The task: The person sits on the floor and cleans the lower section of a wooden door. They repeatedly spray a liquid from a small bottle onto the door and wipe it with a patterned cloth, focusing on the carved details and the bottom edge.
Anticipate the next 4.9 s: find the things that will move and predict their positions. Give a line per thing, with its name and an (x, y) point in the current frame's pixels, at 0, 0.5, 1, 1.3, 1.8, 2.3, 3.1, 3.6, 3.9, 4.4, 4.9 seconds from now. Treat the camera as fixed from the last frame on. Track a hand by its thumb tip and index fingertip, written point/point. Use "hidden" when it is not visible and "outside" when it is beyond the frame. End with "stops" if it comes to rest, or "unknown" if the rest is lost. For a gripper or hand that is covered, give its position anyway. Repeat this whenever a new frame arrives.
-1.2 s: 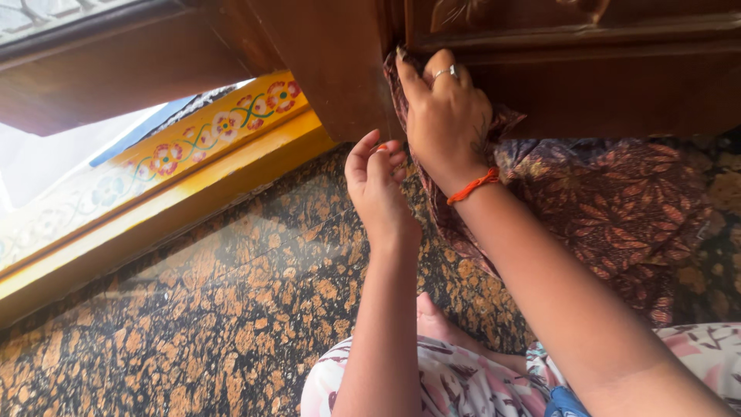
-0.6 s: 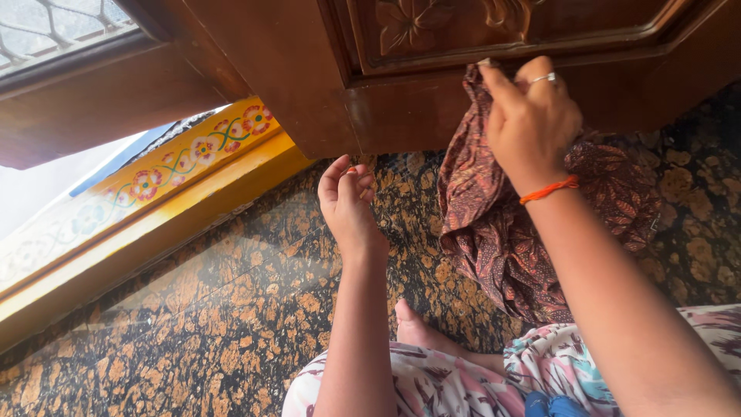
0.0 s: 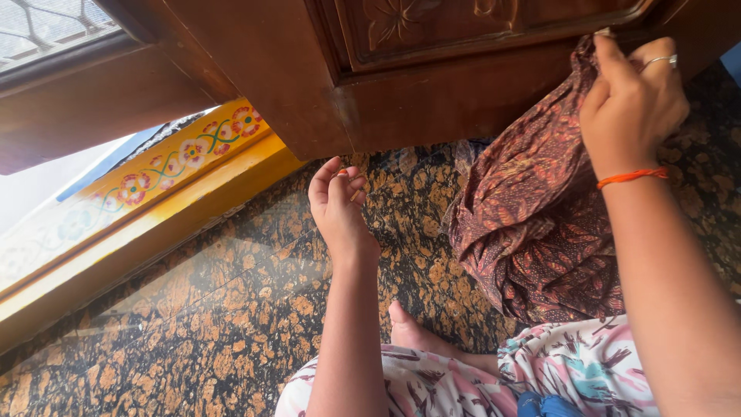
maroon patterned cloth: (538, 214) (522, 219) (529, 204) (521, 200) (515, 203) (511, 205) (515, 204) (509, 207) (505, 208) (514, 207) (495, 225)
small white bottle with orange tip: (343, 174) (346, 170) (352, 167) (344, 170) (351, 165) (347, 168) (335, 173) (329, 173) (322, 177) (327, 172) (327, 168)
left hand: (339, 176)/(335, 160) (343, 171)/(340, 156) (350, 166)/(345, 153) (341, 170)/(337, 155) (349, 164)/(344, 150) (344, 166)/(339, 150) (332, 172)/(329, 156) (326, 173)/(323, 156) (320, 176)/(316, 159) (324, 173)/(320, 156) (322, 170)/(320, 153)
right hand: (613, 84)/(600, 50) (495, 85)/(501, 45) (353, 103)/(356, 72) (420, 98)/(413, 85) (418, 93)/(424, 69) (363, 137)/(346, 123) (392, 138)/(380, 129) (367, 147)/(362, 141) (378, 144)/(361, 132) (363, 153)/(362, 145) (416, 124)/(415, 121)

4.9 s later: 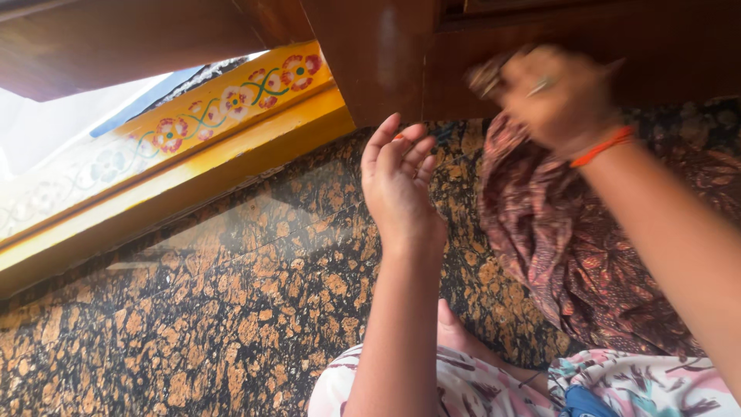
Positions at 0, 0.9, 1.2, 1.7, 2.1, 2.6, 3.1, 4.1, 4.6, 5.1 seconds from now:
maroon patterned cloth: (585, 232) (604, 229) (620, 224) (588, 224) (590, 228) (591, 200) (640, 215) (637, 219) (637, 218) (621, 227)
small white bottle with orange tip: (399, 139) (413, 146) (411, 143) (411, 141) (410, 141) (414, 142) (413, 145) (411, 151) (426, 149) (421, 151)
left hand: (395, 141)/(392, 120) (412, 146)/(412, 126) (409, 144)/(409, 124) (409, 142)/(409, 124) (408, 144)/(406, 126) (411, 144)/(411, 126) (404, 154)/(408, 136) (411, 153)/(413, 136) (428, 154)/(428, 136) (423, 155)/(425, 137)
right hand: (507, 98)/(507, 95) (513, 66)/(523, 53) (472, 135)/(473, 128) (463, 97)/(470, 77) (498, 112)/(490, 102) (634, 85)/(669, 28) (432, 127)/(465, 52) (538, 89)/(531, 48) (508, 96)/(521, 58) (637, 101)/(680, 51)

